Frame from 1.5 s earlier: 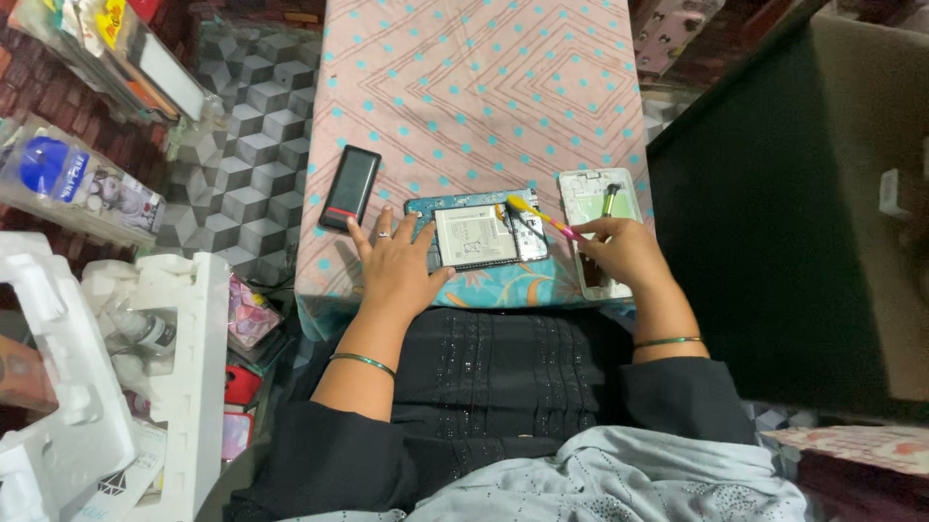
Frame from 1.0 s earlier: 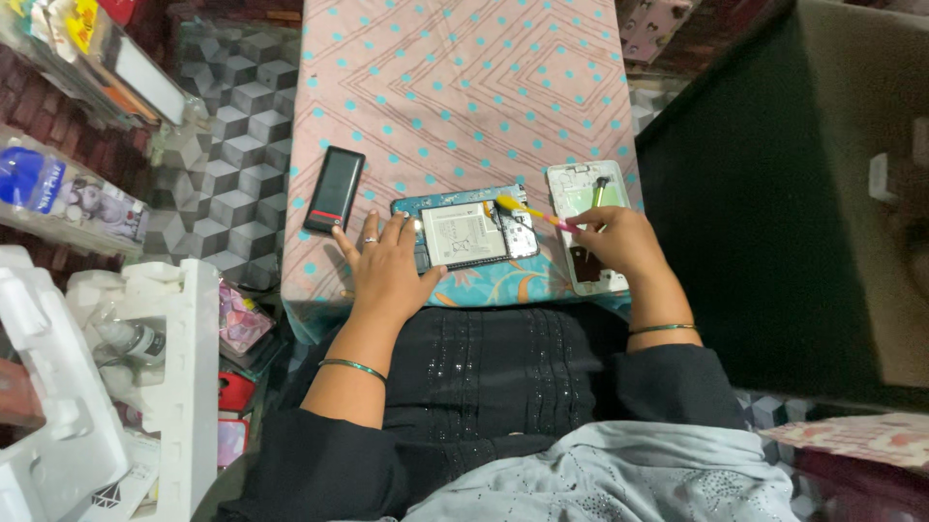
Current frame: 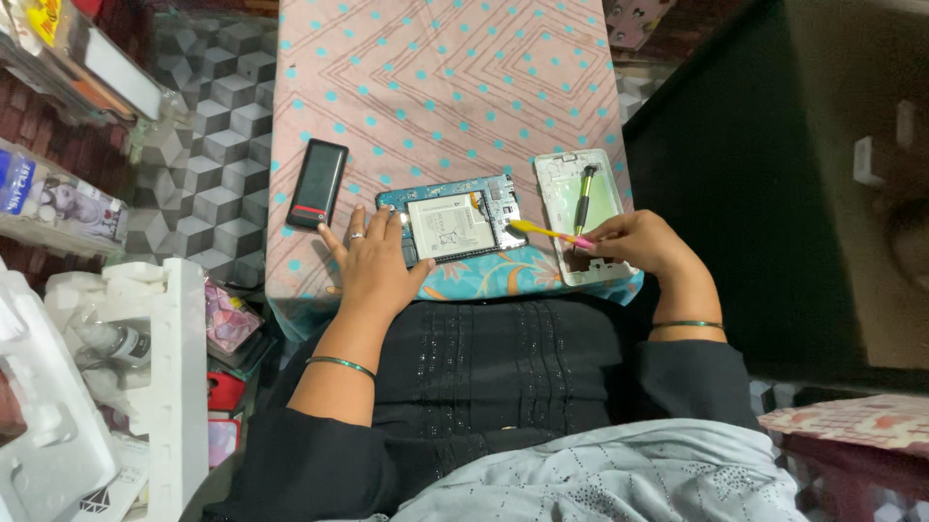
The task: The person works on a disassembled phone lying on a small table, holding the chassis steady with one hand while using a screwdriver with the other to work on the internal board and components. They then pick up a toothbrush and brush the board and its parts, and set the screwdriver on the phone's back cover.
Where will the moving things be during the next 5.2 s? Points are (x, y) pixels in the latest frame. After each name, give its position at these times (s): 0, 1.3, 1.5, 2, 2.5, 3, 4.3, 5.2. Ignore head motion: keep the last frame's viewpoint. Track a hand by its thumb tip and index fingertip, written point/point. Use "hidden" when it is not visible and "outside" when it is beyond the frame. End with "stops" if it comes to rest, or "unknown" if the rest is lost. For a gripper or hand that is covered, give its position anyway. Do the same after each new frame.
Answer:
yellow and pink toothbrush: (559, 236) (531, 207) (532, 220) (465, 212) (432, 213) (438, 223) (500, 207) (552, 243)
left hand: (428, 266)/(396, 218) (425, 268)/(393, 218) (426, 269)/(393, 218) (423, 270)/(391, 216) (417, 275)/(370, 208) (418, 275)/(372, 208) (421, 274)/(395, 234) (422, 271)/(395, 228)
right hand: (590, 245)/(589, 234) (562, 229)/(561, 214) (564, 234)/(564, 220) (495, 230)/(491, 219) (461, 231)/(458, 219) (471, 241)/(467, 230) (523, 231)/(521, 217) (580, 254)/(577, 240)

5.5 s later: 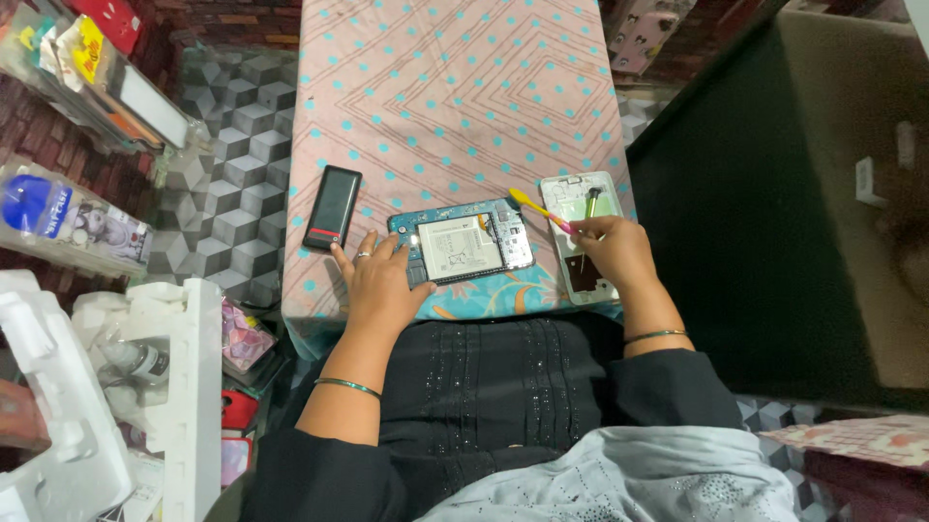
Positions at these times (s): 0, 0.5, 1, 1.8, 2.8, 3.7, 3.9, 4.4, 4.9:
yellow and pink toothbrush: (550, 218) (560, 243) (532, 225) (470, 238) (440, 264) (441, 256) (441, 267) (463, 278) (455, 266)
left hand: (430, 291)/(405, 249) (430, 291)/(404, 248) (429, 290)/(403, 248) (430, 291)/(404, 250) (430, 286)/(382, 219) (431, 286)/(389, 225) (431, 287)/(388, 225) (423, 298)/(386, 234) (424, 297)/(389, 235)
right hand: (573, 241)/(575, 226) (594, 261)/(589, 251) (563, 248)/(561, 233) (501, 257)/(498, 244) (472, 276)/(465, 266) (476, 271)/(469, 259) (475, 281)/(470, 269) (502, 284)/(493, 269) (489, 278)/(481, 263)

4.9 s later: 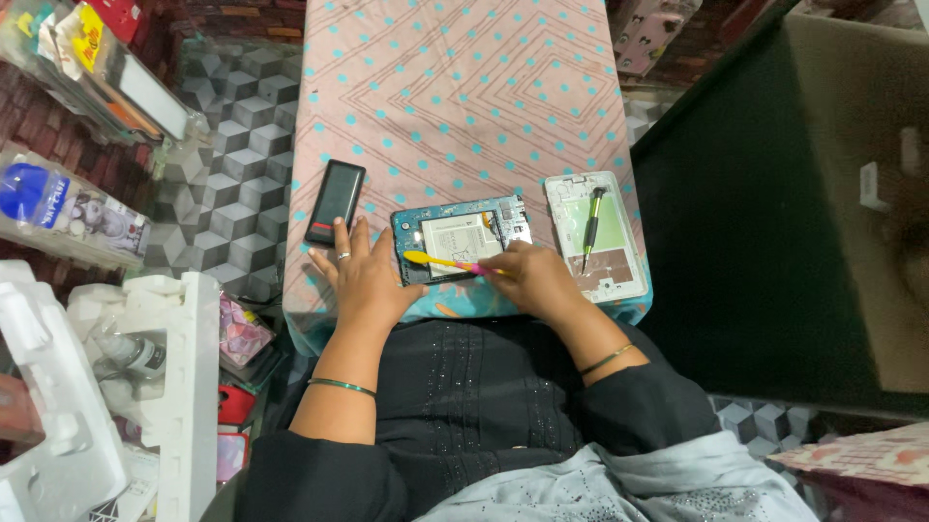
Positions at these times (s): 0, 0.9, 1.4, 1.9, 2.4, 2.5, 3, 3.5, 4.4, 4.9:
yellow and pink toothbrush: (456, 264) (493, 229) (542, 243) (552, 218) (552, 250) (554, 266) (536, 267) (450, 259) (435, 262) (459, 224)
left hand: (424, 295)/(390, 232) (428, 285)/(405, 246) (428, 285)/(403, 247) (426, 285)/(402, 248) (426, 284)/(402, 248) (426, 285)/(402, 248) (424, 289)/(401, 247) (418, 296)/(394, 243) (413, 428)/(351, 397) (470, 293)/(440, 254)
right hand: (490, 276)/(482, 262) (519, 249)/(516, 237) (573, 264)/(575, 250) (576, 243)/(578, 229) (583, 270)/(583, 259) (584, 278)/(580, 269) (569, 279)/(563, 268) (486, 273)/(483, 259) (470, 274)/(465, 259) (484, 245)/(483, 230)

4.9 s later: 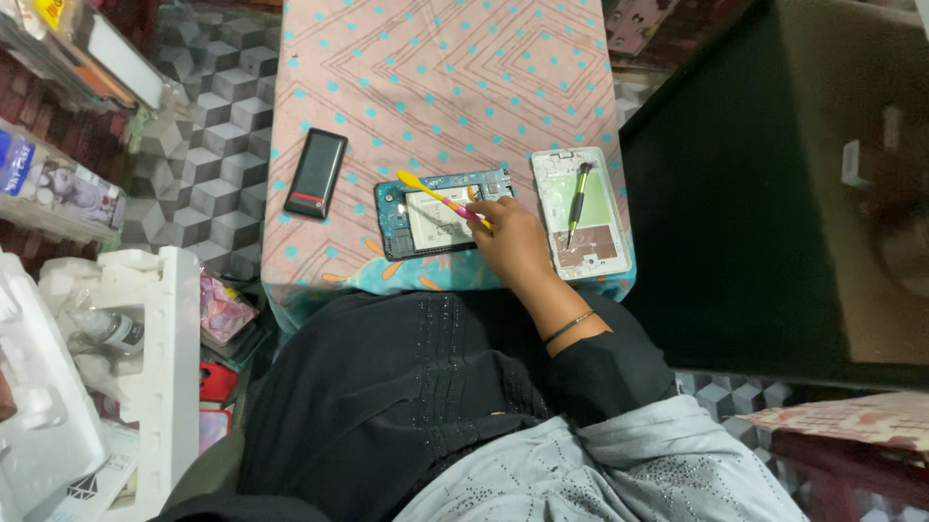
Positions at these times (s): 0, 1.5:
yellow and pink toothbrush: (446, 202) (524, 195)
left hand: (450, 261)/(419, 219) (490, 287)/(459, 246)
right hand: (471, 223)/(470, 208) (547, 225)/(546, 210)

